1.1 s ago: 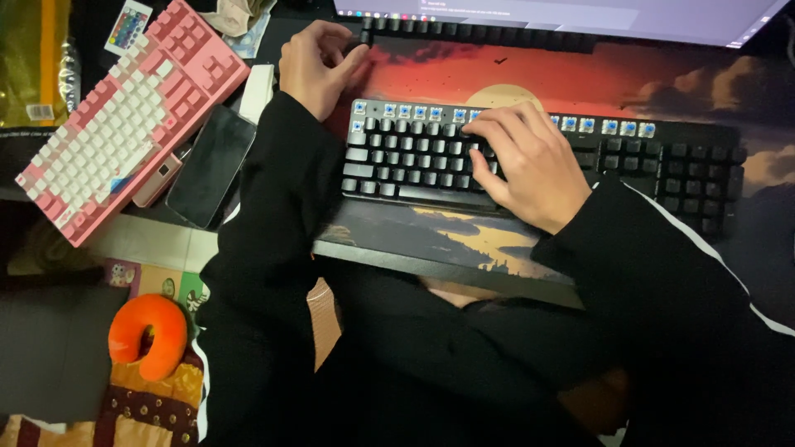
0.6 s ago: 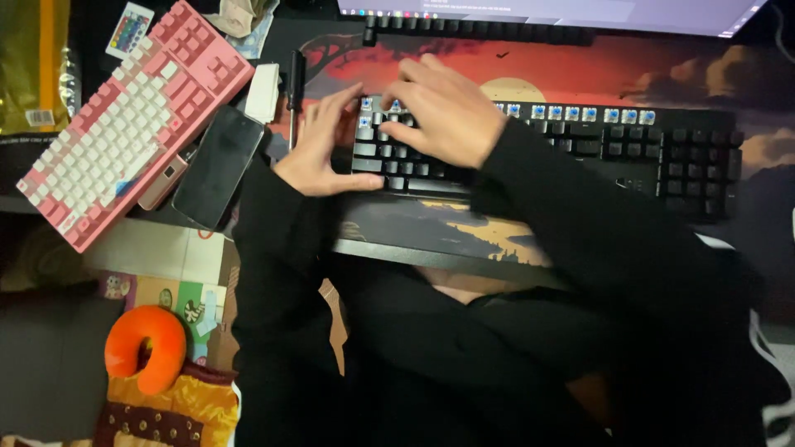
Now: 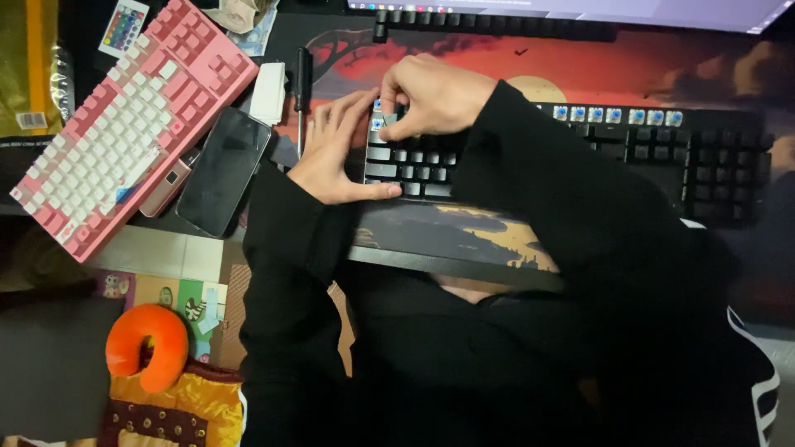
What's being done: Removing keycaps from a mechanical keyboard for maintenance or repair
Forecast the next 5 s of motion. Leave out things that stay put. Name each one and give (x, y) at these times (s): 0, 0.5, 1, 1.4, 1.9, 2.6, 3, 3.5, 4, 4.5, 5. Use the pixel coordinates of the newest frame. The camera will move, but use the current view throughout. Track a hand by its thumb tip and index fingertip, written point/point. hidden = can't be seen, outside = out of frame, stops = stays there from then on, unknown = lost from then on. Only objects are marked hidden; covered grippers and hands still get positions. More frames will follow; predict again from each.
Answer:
black keycap: (390, 120) (408, 47) (399, 44) (398, 36) stops
black keycap: (412, 122) (412, 122) (412, 122) (412, 122) (412, 122) (412, 122) (412, 122) (410, 124) (421, 87) (432, 52) (418, 46)
left hand: (397, 192)/(378, 94) (390, 106)/(393, 86) (375, 65)/(380, 65) (377, 64)/(382, 60) (377, 62)/(382, 50) (379, 63)/(383, 45) (378, 65)/(383, 49) stops
right hand: (378, 137)/(394, 120) (396, 62)/(406, 36) (403, 45)/(401, 39) (402, 39)/(397, 29) (401, 35)/(398, 27) (400, 37)/(398, 27) (389, 79)/(401, 79) (402, 148)/(410, 120) (405, 92)/(411, 74) (425, 62)/(433, 50) (423, 48)/(427, 42)

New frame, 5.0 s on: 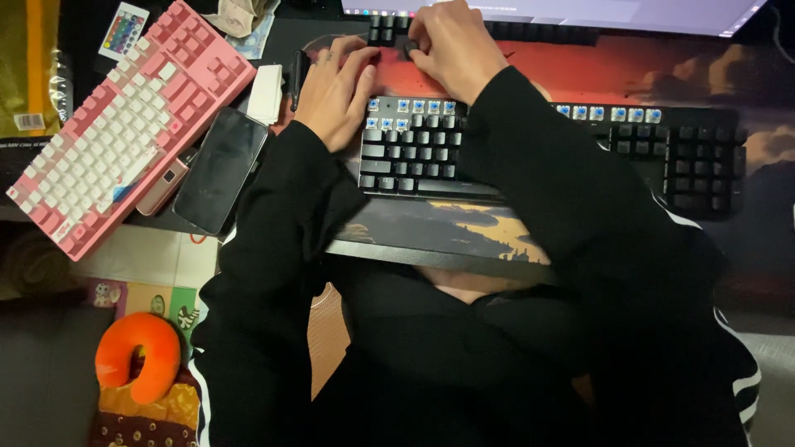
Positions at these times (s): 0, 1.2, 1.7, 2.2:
right hand: (414, 49)/(418, 44) (409, 47)/(409, 31) stops

